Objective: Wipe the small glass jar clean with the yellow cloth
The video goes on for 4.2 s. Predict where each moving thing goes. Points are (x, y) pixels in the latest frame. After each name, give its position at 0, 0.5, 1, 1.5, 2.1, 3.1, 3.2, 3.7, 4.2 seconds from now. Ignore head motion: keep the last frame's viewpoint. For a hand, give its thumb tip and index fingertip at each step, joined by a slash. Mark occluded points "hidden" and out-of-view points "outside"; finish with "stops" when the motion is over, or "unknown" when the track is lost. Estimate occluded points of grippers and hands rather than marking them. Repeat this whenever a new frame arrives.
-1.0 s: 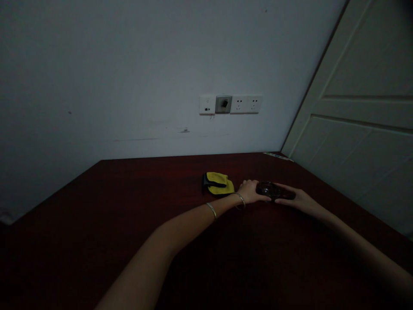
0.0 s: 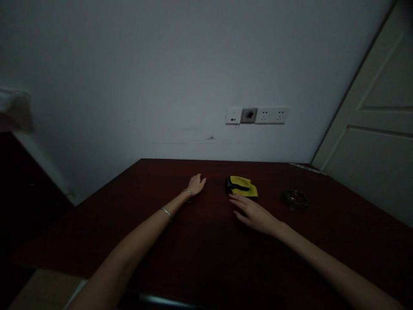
right hand: (236, 213)/(228, 202) (229, 211)/(223, 201) (230, 211)/(224, 201) (230, 210)/(224, 200) (230, 210)/(224, 200) (230, 210)/(224, 199) (230, 210)/(224, 199) (261, 192)/(253, 181) (311, 194)/(312, 178)

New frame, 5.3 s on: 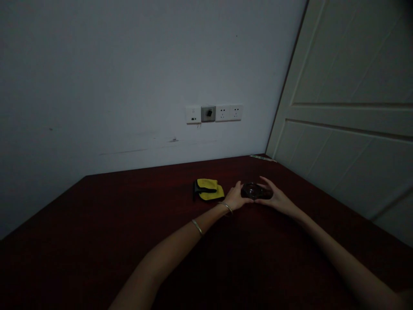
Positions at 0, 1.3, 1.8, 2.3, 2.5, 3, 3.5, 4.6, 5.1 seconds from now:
small round glass jar: (253, 191) (150, 205) stops
yellow cloth with black trim: (208, 189) (208, 189) (208, 189) (208, 189) (208, 189) (208, 189) (201, 192) (210, 190) (153, 235)
left hand: (255, 204)/(243, 180) (143, 217)/(144, 188) (145, 220)/(147, 189) (144, 220)/(146, 190) (143, 220)/(145, 190) (139, 222)/(144, 191) (153, 192)/(157, 173) (193, 183)/(198, 183) (121, 217)/(130, 215)
right hand: (256, 200)/(259, 176) (147, 218)/(156, 187) (148, 222)/(158, 190) (149, 222)/(158, 191) (147, 222)/(156, 191) (145, 226)/(154, 190) (202, 191)/(199, 186) (224, 183)/(224, 184) (187, 209)/(188, 206)

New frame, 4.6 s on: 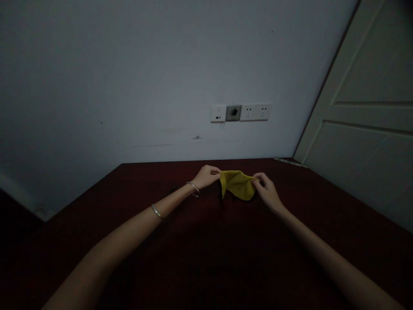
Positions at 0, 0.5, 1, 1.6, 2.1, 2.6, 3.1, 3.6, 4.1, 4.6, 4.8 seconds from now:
yellow cloth with black trim: (237, 185) (187, 214) (163, 226) stops
left hand: (220, 176)/(224, 177) (161, 195)/(167, 195) (144, 213)/(152, 202) (190, 202)/(189, 201) (223, 188)/(225, 188) (221, 189)/(226, 188) (220, 191)/(224, 191) (224, 187)/(222, 183) (218, 190)/(224, 190) (227, 179)/(234, 180) (197, 166)/(204, 165)
right hand: (252, 179)/(252, 181) (216, 198)/(216, 196) (193, 216)/(188, 204) (191, 215)/(191, 210) (216, 200)/(215, 194) unknown

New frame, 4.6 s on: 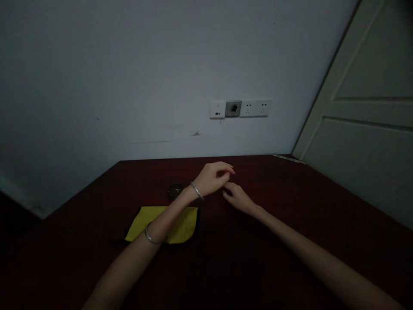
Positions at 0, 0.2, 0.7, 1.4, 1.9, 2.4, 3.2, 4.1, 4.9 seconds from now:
yellow cloth with black trim: (162, 225) (162, 225) (162, 225) (158, 227) (170, 209) (175, 197) (176, 198) (177, 197) (181, 196)
left hand: (227, 175)/(234, 176) (197, 162)/(204, 161) (146, 187)/(153, 185) (148, 216)/(155, 207) (151, 200)/(153, 200) (160, 189)/(161, 188) (162, 188)/(165, 187) (165, 182)/(172, 182) (169, 182)/(175, 178)
right hand: (221, 193)/(217, 188) (206, 201)/(199, 196) (190, 208)/(192, 211) (188, 210)/(188, 211) (197, 190)/(196, 190) (193, 183)/(195, 180) (185, 181)/(187, 178) unknown

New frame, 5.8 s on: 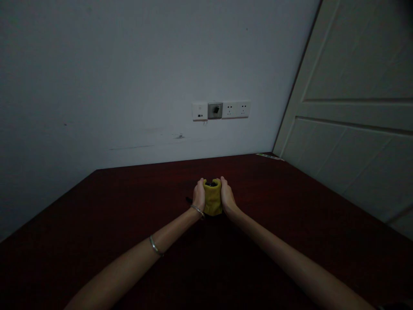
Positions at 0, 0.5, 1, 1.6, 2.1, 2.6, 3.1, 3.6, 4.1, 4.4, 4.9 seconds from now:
small round glass jar: (212, 187) (211, 188) (211, 189) (205, 192) stops
yellow cloth with black trim: (212, 199) (212, 201) (212, 202) (210, 202) (209, 210) (198, 196) (211, 171) (212, 176) (212, 170) (214, 165) (215, 173)
right hand: (214, 180)/(212, 180) (213, 182)/(212, 182) (211, 183)/(211, 181) (218, 188)/(215, 179) (213, 201)/(211, 202) (201, 175)/(199, 176) (206, 152)/(205, 152) (210, 172)/(206, 155) (212, 172)/(209, 167) (216, 165)/(212, 158) (219, 171)/(216, 170)

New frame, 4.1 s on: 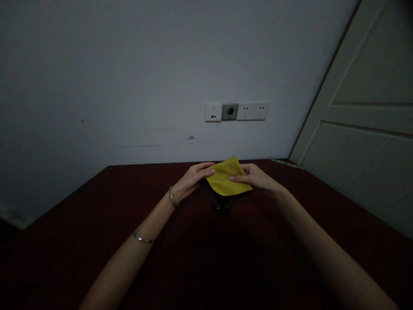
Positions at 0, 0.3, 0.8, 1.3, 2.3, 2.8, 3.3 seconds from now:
yellow cloth with black trim: (227, 177) (229, 171) (231, 181) (233, 189) (236, 170) (229, 179) (234, 181)
left hand: (217, 173)/(219, 167) (218, 178)/(219, 174) (210, 166)/(221, 176) (226, 186)/(227, 182) (224, 184)/(211, 165) (225, 189)/(225, 181) (219, 208)/(219, 178)
right hand: (229, 180)/(224, 174) (232, 172)/(228, 163) (237, 180)/(233, 178) (249, 193)/(229, 165) (232, 171)/(234, 162) (236, 174)/(239, 144) (239, 185)/(230, 179)

